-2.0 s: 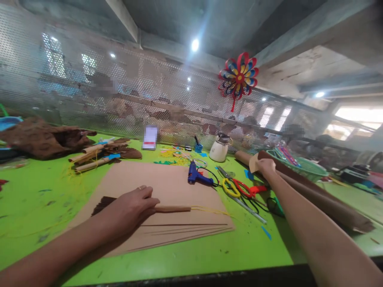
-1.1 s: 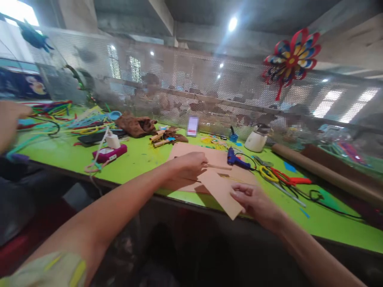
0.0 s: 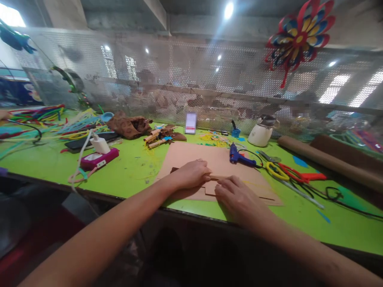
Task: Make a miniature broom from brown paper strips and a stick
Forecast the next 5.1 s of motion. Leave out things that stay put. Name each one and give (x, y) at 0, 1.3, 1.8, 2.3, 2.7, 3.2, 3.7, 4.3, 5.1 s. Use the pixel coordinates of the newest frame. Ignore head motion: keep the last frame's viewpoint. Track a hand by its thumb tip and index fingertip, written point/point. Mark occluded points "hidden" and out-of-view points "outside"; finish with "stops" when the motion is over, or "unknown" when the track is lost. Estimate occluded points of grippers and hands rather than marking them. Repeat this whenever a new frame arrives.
miniature brown paper broom: (211, 176) (204, 182) (204, 179) (207, 182) (208, 183) (207, 183) (208, 183) (211, 180) (208, 179)
small tan paper piece: (211, 187) (209, 183) (210, 180) (211, 183) (215, 183) (212, 183) (212, 183) (214, 181) (212, 179)
left hand: (211, 178)/(207, 180) (207, 181)/(206, 181) (203, 182)/(203, 181) (208, 182)/(205, 182) (208, 184)/(204, 184) (210, 183)/(205, 182) (209, 182)/(204, 183) (210, 181)/(206, 180) (210, 178)/(204, 182)
right hand: (221, 197)/(218, 198) (215, 182)/(215, 186) (218, 178)/(217, 182) (217, 177)/(216, 182) (225, 176)/(221, 177) (219, 182)/(218, 185) (220, 182)/(217, 180) (219, 179)/(218, 182) (219, 180)/(216, 184)

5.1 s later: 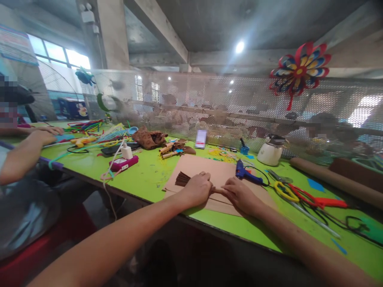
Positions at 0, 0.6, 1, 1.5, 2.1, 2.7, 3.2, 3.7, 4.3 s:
miniature brown paper broom: (214, 190) (213, 188) (214, 186) (213, 185) (212, 186) (216, 187) (202, 161) (223, 155) (222, 157)
small tan paper piece: (217, 191) (217, 189) (218, 187) (217, 185) (216, 187) (219, 188) (228, 179) (230, 168) (228, 169)
left hand: (215, 189)/(209, 193) (216, 189)/(209, 190) (213, 186)/(210, 188) (212, 185)/(209, 186) (215, 186)/(210, 187) (215, 187)/(212, 187) (223, 176)/(221, 179) (225, 169)/(229, 167) (232, 162)/(232, 167)
right hand: (223, 191)/(221, 196) (223, 188)/(222, 189) (220, 188)/(219, 191) (221, 187)/(221, 188) (222, 185)/(223, 193) (222, 189)/(223, 194) (228, 184)/(226, 187) (238, 174)/(239, 183) (234, 175)/(226, 181)

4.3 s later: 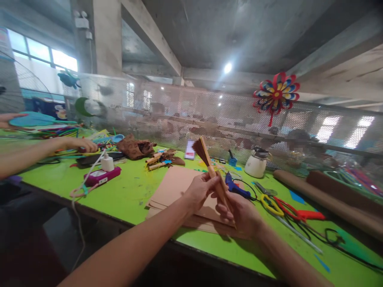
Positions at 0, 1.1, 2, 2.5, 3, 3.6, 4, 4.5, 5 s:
miniature brown paper broom: (212, 171) (204, 173) (206, 171) (207, 170) (204, 171) (207, 171) stops
small tan paper piece: (218, 184) (211, 183) (215, 181) (215, 181) (209, 182) stops
left hand: (221, 177)/(222, 182) (211, 174)/(213, 178) (214, 177)/(217, 180) (213, 176)/(219, 181) (212, 175)/(213, 178) (212, 178)/(215, 178) (214, 178)/(217, 178) (214, 178)/(215, 181) (214, 180)/(215, 181)

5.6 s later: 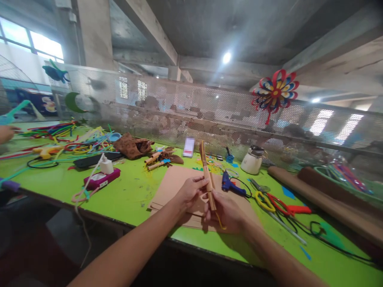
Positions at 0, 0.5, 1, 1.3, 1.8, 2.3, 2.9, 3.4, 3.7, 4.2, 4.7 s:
miniature brown paper broom: (207, 175) (203, 172) (199, 168) (198, 167) (201, 171) stops
small tan paper piece: (208, 180) (203, 176) (198, 172) (198, 172) (200, 175) stops
blue hot glue gun: (230, 185) (227, 182) (228, 183) (235, 176) (232, 179) (232, 177) (232, 177) (231, 177) (233, 176) (230, 178) (236, 174)
right hand: (213, 192)/(206, 201) (231, 177)/(232, 183) (231, 189)/(230, 186) (233, 182)/(228, 182) (234, 182)/(230, 192) (233, 180)/(231, 192) (233, 180)/(232, 192) (232, 180)/(230, 191) (234, 178)/(232, 190) (232, 181)/(229, 191) (235, 178)/(231, 188)

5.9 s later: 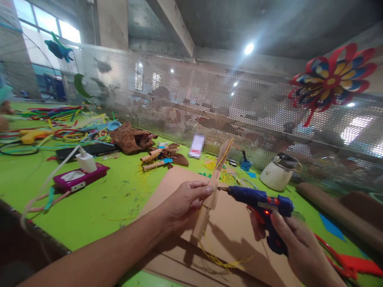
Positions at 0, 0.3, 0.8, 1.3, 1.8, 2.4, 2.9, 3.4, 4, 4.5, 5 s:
blue hot glue gun: (264, 204) (259, 207) (256, 210) (254, 214) (255, 215) (256, 214) (254, 209) (255, 215) (253, 216) (262, 207) hidden
left hand: (217, 191)/(218, 193) (215, 190)/(214, 193) (214, 190)/(213, 193) (212, 191)/(214, 193) (211, 191)/(213, 192) (211, 193)/(213, 194) (213, 193)/(212, 197) (211, 194)/(214, 196) (211, 194)/(214, 194) stops
right hand: (271, 213)/(256, 228) (265, 216)/(258, 241) (263, 219)/(255, 240) (261, 224)/(257, 246) (261, 226)/(256, 245) (262, 226)/(262, 249) (259, 218)/(255, 235) (261, 228)/(258, 247) (262, 227)/(255, 243) (270, 217)/(261, 233) unknown

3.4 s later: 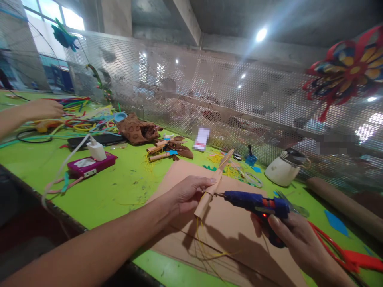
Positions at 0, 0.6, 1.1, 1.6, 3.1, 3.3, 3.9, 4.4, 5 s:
miniature brown paper broom: (215, 183) (213, 182) (212, 181) (213, 178) (214, 169) (215, 171) (214, 171) (213, 170) (213, 177)
blue hot glue gun: (260, 206) (258, 207) (267, 198) hidden (246, 194) stops
left hand: (216, 184)/(219, 186) (216, 184)/(219, 185) (215, 181)/(216, 183) (217, 183)/(216, 184) (219, 181)/(216, 174) (219, 181)/(217, 174) (221, 181)/(218, 176) (221, 182)/(216, 174) (220, 180)/(216, 179)
right hand: (266, 218)/(261, 236) (266, 218)/(258, 232) (275, 208)/(265, 223) unknown

